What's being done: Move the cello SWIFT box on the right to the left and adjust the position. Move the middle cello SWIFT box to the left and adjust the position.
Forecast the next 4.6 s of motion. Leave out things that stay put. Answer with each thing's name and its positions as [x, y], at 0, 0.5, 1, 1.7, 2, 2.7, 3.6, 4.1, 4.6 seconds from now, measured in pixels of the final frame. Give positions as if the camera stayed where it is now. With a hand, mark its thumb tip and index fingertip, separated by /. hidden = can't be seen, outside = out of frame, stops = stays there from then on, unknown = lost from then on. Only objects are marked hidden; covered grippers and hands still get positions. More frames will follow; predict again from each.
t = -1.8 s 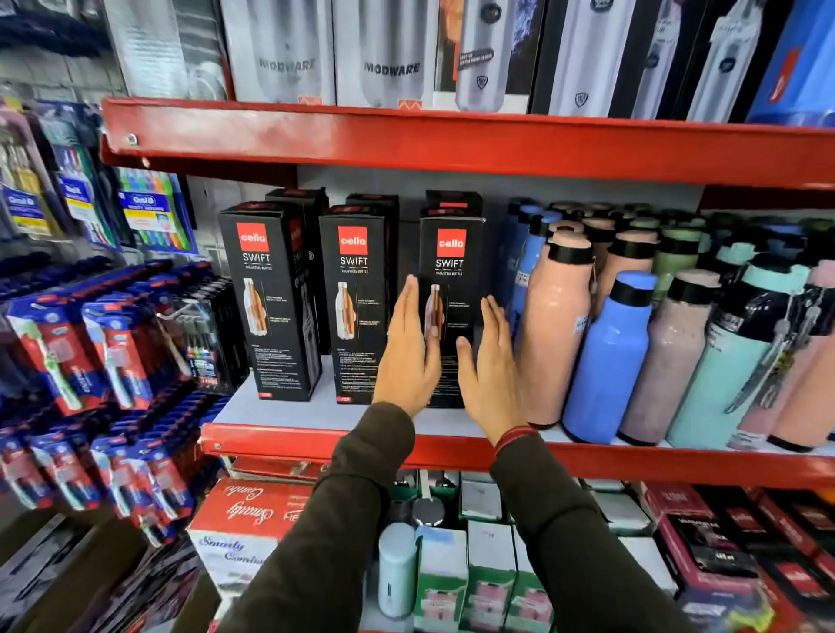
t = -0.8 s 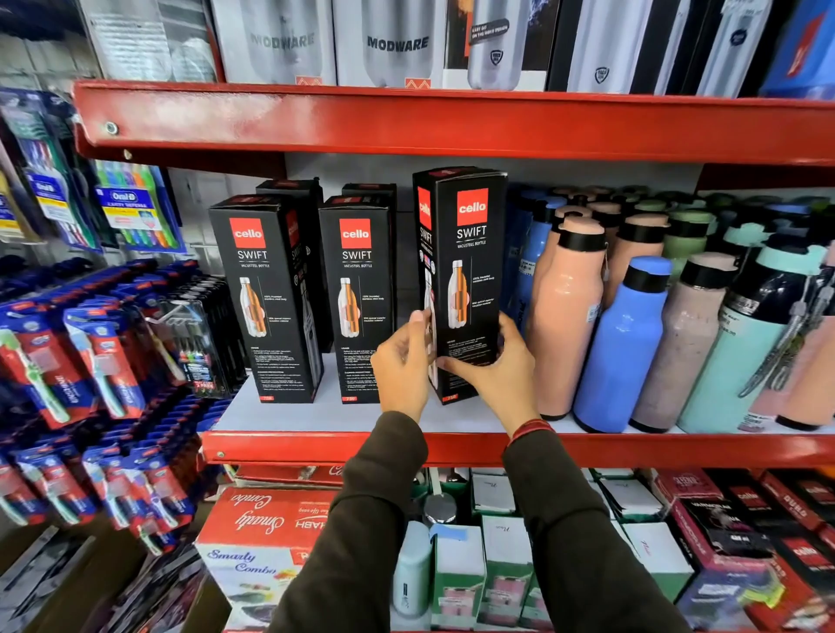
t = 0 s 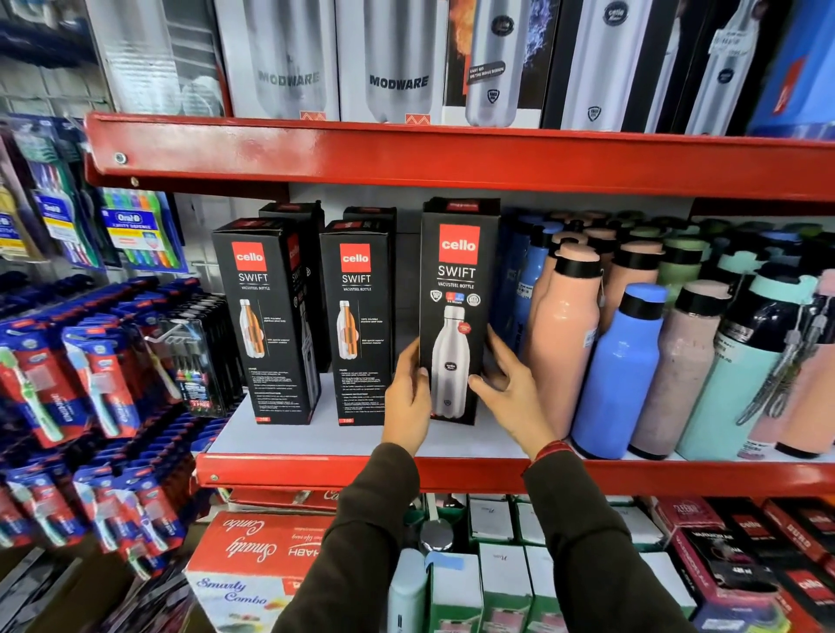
black cello SWIFT bottle box: [359, 324] [359, 324] [359, 324] [359, 324] [365, 320] [376, 311] [370, 322] [367, 321] [360, 320]
left hand: [421, 372]/[422, 340] [426, 381]/[425, 350] [424, 378]/[421, 349] [333, 369]/[320, 341] [332, 369]/[332, 351] [314, 356]/[314, 331] [331, 375]/[332, 352] [331, 377]/[332, 353] [297, 368]/[298, 337]
right hand: [470, 381]/[486, 328] [474, 385]/[480, 336] [473, 384]/[481, 349] [386, 370]/[392, 347] [385, 371]/[393, 350] [350, 377]/[388, 345] [383, 379]/[397, 334] [379, 379]/[394, 344] [357, 376]/[363, 362]

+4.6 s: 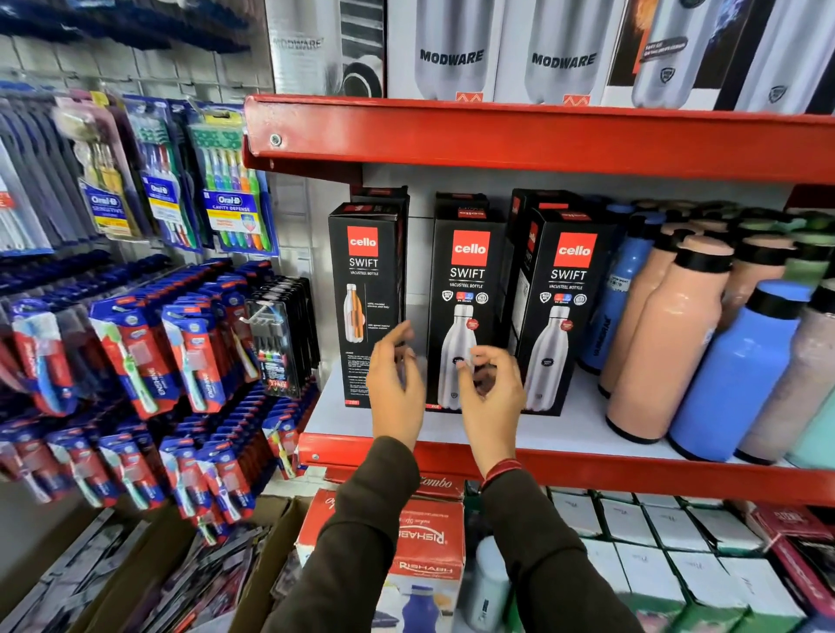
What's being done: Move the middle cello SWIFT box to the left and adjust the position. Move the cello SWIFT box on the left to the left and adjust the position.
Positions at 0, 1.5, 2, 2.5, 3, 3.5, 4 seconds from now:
black cello SWIFT bottle box: [368, 307] [368, 306] [357, 299] [372, 305] [368, 314] [364, 324] [358, 326]
left hand: [405, 355]/[406, 323] [324, 340]/[327, 321] [327, 345]/[338, 332] [339, 353]/[341, 333] [336, 365]/[335, 342] [329, 384]/[325, 359] [328, 383]/[320, 356]
right hand: [463, 365]/[470, 351] [355, 372]/[392, 330] [374, 361]/[393, 320] [388, 366]/[398, 328] [387, 365]/[397, 344] [385, 383]/[392, 361] [451, 371]/[454, 351]

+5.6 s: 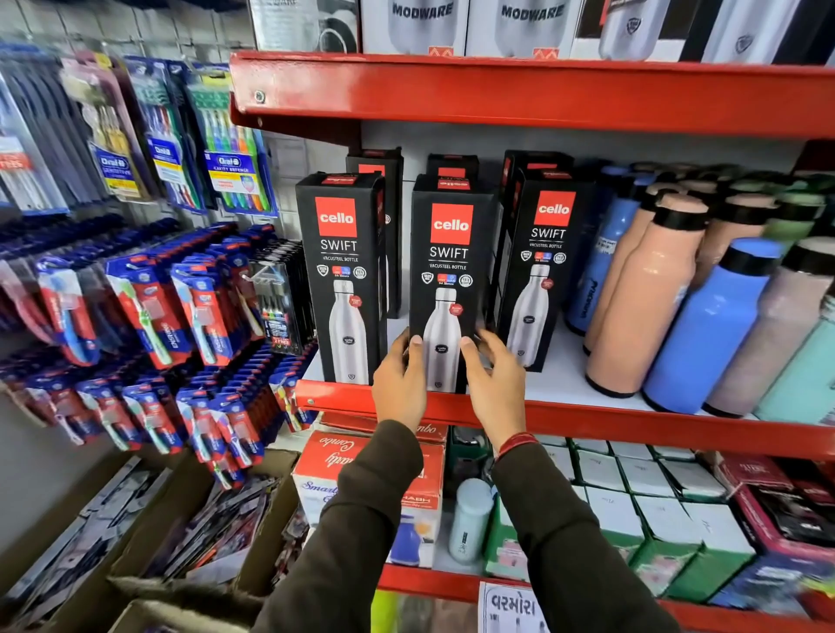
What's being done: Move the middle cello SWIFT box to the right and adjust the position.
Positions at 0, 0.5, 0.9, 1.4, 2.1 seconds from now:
black cello SWIFT bottle box: [539, 270] [539, 270] [537, 269] [535, 275] [552, 296]
left hand: [416, 339]/[409, 330] [462, 337]/[464, 306] [513, 311]/[496, 296] [507, 318]/[500, 313] [519, 347]/[510, 338]
right hand: [466, 340]/[470, 326] [538, 323]/[545, 305] [550, 317]/[561, 298] [557, 323]/[558, 306] [575, 349]/[575, 330]

